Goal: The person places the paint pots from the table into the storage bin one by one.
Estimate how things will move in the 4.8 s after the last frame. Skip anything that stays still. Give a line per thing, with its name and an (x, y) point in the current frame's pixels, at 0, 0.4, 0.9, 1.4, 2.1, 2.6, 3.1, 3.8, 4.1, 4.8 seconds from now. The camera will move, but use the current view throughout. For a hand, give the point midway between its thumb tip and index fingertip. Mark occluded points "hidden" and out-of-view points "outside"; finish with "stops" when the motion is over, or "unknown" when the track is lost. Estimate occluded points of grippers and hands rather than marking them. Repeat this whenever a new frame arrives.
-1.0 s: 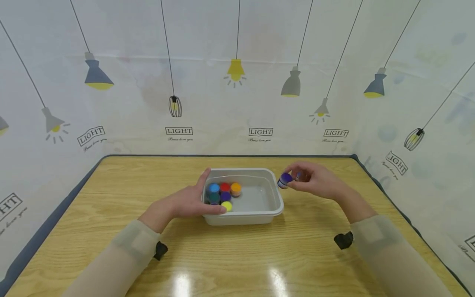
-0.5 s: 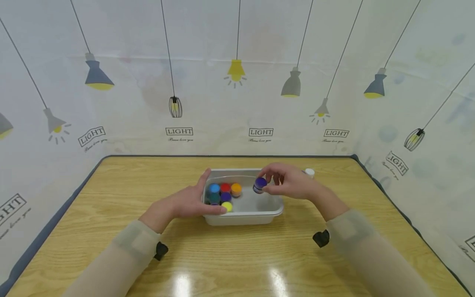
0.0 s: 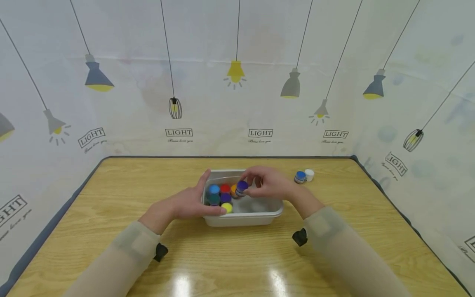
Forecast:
purple-lidded paint pot: (242, 188) (238, 191) (238, 198) stops
right hand: (243, 186) (239, 188) (238, 195) (238, 196) (238, 196) (238, 196) (237, 196) (244, 180) (261, 178) (298, 187)

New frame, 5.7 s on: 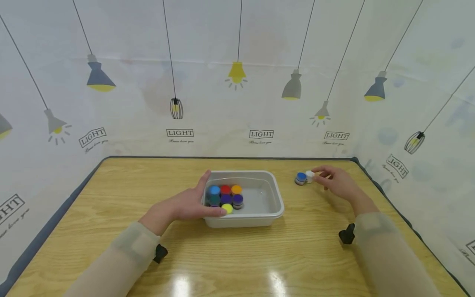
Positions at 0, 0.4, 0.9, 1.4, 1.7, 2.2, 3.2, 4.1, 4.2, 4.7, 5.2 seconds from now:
white-lidded paint pot: (310, 176) (309, 176) (311, 176) (312, 178) (314, 181) (315, 183) (305, 183) (258, 188) (254, 190) (241, 192) (240, 198)
right hand: (309, 174) (307, 171) (307, 173) (309, 173) (311, 176) (313, 178) (303, 180) (260, 186) (256, 187) (242, 189) (241, 195)

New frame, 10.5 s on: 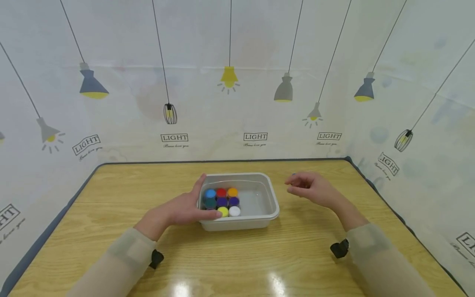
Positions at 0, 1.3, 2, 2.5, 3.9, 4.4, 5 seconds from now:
blue-lidded paint pot: hidden (295, 179) (293, 178) (283, 176) (244, 188) (243, 193) (243, 194)
right hand: (285, 185) (294, 176) (291, 177) (282, 175) (244, 187) (243, 191) (244, 191)

